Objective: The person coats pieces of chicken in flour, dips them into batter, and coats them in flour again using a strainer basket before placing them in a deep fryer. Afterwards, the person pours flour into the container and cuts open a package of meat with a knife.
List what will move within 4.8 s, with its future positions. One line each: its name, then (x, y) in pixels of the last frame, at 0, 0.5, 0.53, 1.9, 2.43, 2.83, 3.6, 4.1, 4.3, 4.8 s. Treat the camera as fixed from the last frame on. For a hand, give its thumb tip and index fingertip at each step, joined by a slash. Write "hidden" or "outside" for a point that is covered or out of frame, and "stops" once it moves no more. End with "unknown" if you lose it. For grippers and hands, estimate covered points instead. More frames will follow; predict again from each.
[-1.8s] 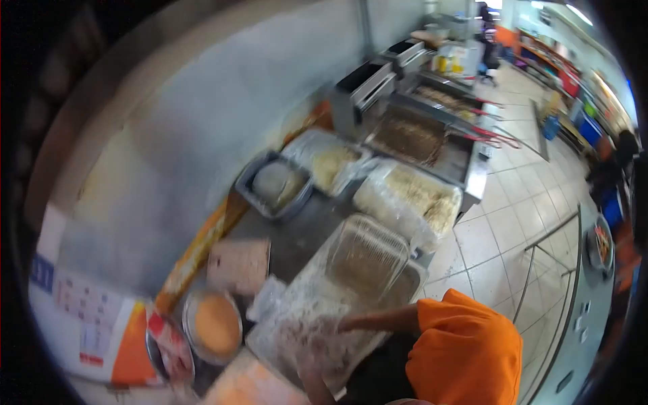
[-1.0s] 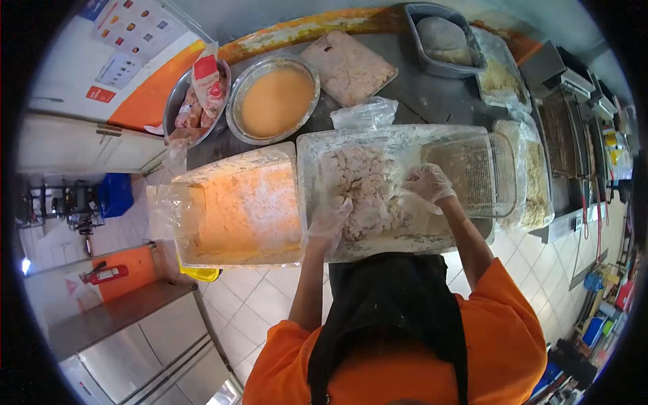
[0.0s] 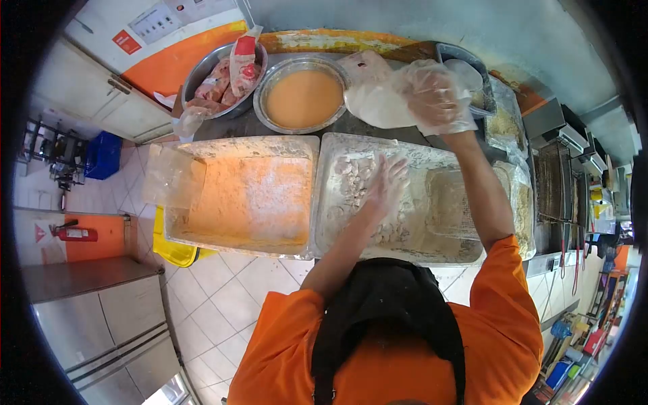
clear plastic bag of flour: (393, 99) (353, 165) (351, 167) (361, 175) (366, 177) (394, 172) (414, 84) (391, 114) (377, 121) (380, 123)
batch of floured chicken pieces: (379, 206) (382, 218) (382, 218) (382, 218) (378, 221) (391, 218) (374, 198) (391, 195) (395, 198) (389, 206)
right hand: (422, 98)/(422, 91) (412, 171)/(413, 169) (410, 175)/(411, 173) (419, 172)/(419, 168) (355, 159)/(354, 156) (397, 155)/(403, 155) (421, 58)/(422, 54) (375, 85)/(372, 76) (362, 104)/(359, 95) (375, 184)/(371, 178)

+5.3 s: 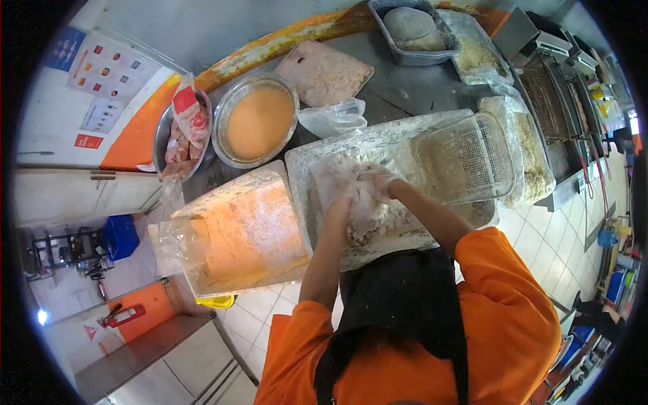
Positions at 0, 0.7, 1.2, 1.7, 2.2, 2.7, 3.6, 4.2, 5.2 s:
batch of floured chicken pieces: (369, 197) (360, 193) (363, 193) (364, 189) (356, 193) (365, 195) (363, 194) (361, 202) (362, 192)
left hand: (353, 165)/(335, 163) (371, 214)/(368, 199) (335, 183)/(325, 179) (347, 194)/(342, 187) (354, 184)/(349, 191) (330, 167)/(319, 170) (355, 183)/(357, 185) (365, 221)/(363, 218) (367, 192)/(359, 192)
right hand: (364, 184)/(358, 174) (373, 212)/(365, 206) (397, 158)/(389, 152) (382, 169)/(371, 166) (379, 192)/(370, 183) (372, 152)/(371, 147) (365, 183)/(366, 180) (370, 204)/(368, 208) (380, 204)/(368, 187)

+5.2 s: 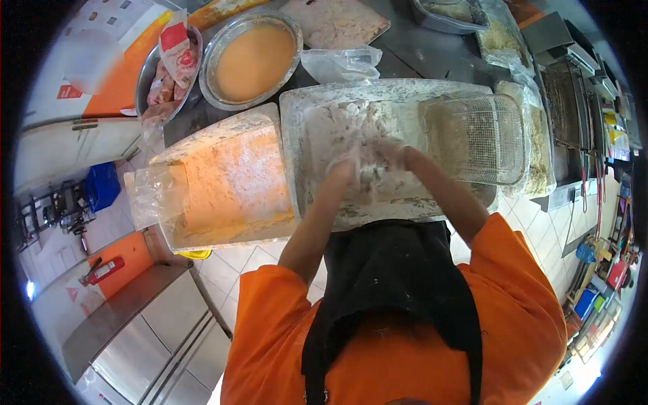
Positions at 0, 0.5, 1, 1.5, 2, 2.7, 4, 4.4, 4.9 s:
wire mesh strainer basket: (473, 139) (473, 139) (473, 139) (473, 139) (473, 139) (473, 139) (473, 139) (473, 139) (494, 145)
left hand: (365, 149)/(355, 148) (360, 145)/(344, 129) (350, 107)/(339, 110) (350, 147)/(345, 138) (352, 162)/(352, 168) (359, 167)/(348, 148) (352, 126)/(340, 126) (373, 150)/(364, 123) (366, 152)/(366, 141)
right hand: (379, 166)/(369, 145) (375, 140)/(371, 129) (364, 115)/(358, 117) (373, 133)/(370, 120) (366, 162)/(364, 161) (388, 153)/(385, 137) (389, 138)/(383, 125) (424, 170)/(424, 158) (518, 150)/(522, 146)

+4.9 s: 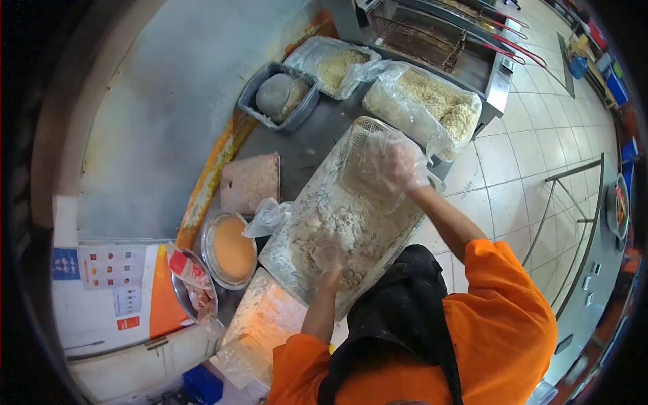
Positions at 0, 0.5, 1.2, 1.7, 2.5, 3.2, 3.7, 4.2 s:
wire mesh strainer basket: (373, 167) (369, 182) (344, 223) (342, 227) (350, 227) (403, 116) outside outside
batch of floured chicken pieces: (332, 238) (329, 250) hidden hidden hidden (337, 236) (336, 224) (330, 230)
batch of floured chicken pieces: hidden hidden (343, 221) (360, 202) (342, 229) (383, 132) (428, 5) (411, 39)
left hand: (339, 243)/(333, 237) (335, 250)/(323, 244) (296, 264)/(307, 252) (301, 268)/(313, 254) (301, 277)/(320, 260) (331, 239)/(338, 225) (332, 240)/(338, 228) (312, 243)/(305, 246)
right hand: (375, 157)/(377, 148) (385, 173)/(383, 167) (383, 199)/(376, 193) (378, 191)/(370, 181) (384, 193)/(370, 180) (447, 88)/(441, 78) outside outside

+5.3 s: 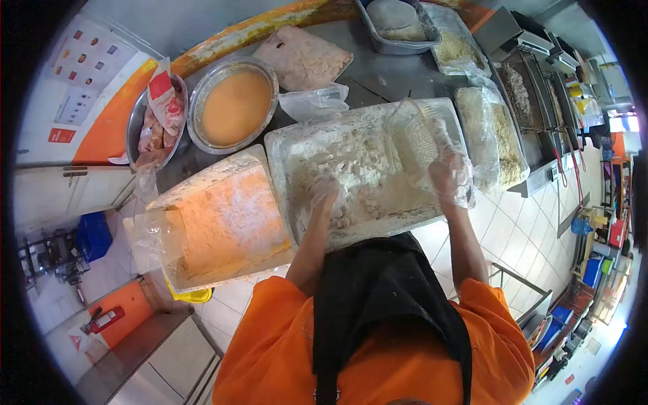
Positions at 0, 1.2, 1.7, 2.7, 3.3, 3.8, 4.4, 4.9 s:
wire mesh strainer basket: (423, 144) (406, 170) (383, 171) (358, 171) (361, 168) (375, 168) (372, 167) (397, 169)
batch of floured chicken pieces: (339, 182) (363, 169) (360, 174) (378, 176) (387, 163) (387, 169) (392, 166) (391, 176)
left hand: (332, 176)/(326, 175) (358, 165)/(363, 173) (322, 174)/(328, 178) (313, 168)/(326, 162) (318, 166)/(332, 164) (323, 173)/(339, 172) (325, 172)/(336, 168) (347, 180)/(334, 168)
right hand: (442, 156)/(439, 124) (441, 166)/(440, 155) (421, 161)/(427, 164) (401, 165)/(405, 154) (410, 161)/(413, 157) (419, 162)/(421, 154) (412, 158)/(412, 157) (424, 158)/(420, 153)

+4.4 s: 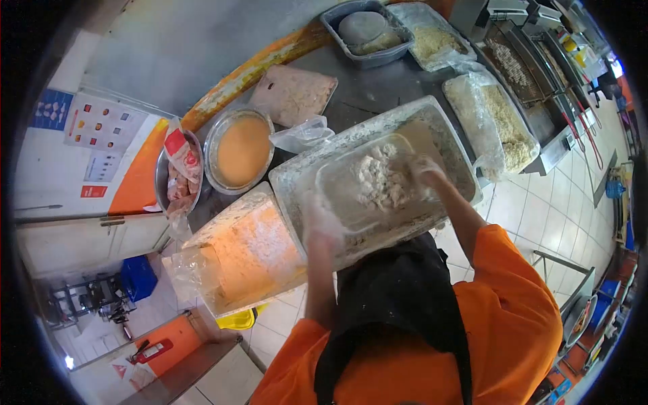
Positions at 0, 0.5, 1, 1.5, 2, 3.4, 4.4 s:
wire mesh strainer basket: (369, 182) (392, 179) (365, 187) (485, 120) (558, 52) (422, 148) (416, 145)
batch of floured chicken pieces: (383, 178) (381, 188) (377, 185) (467, 117) (556, 55) (492, 67) (492, 67)
left hand: (320, 196)/(332, 190) (342, 200)/(329, 191) (315, 199)/(329, 194) (393, 142)/(414, 140) (399, 173)/(410, 167) (355, 188)/(352, 181) (384, 190)/(380, 182)
right hand: (411, 165)/(411, 163) (420, 162)/(417, 158) (421, 175)/(417, 161) (532, 117)/(526, 110) (576, 52)/(575, 51) (467, 129)/(462, 115) (440, 141)/(437, 127)

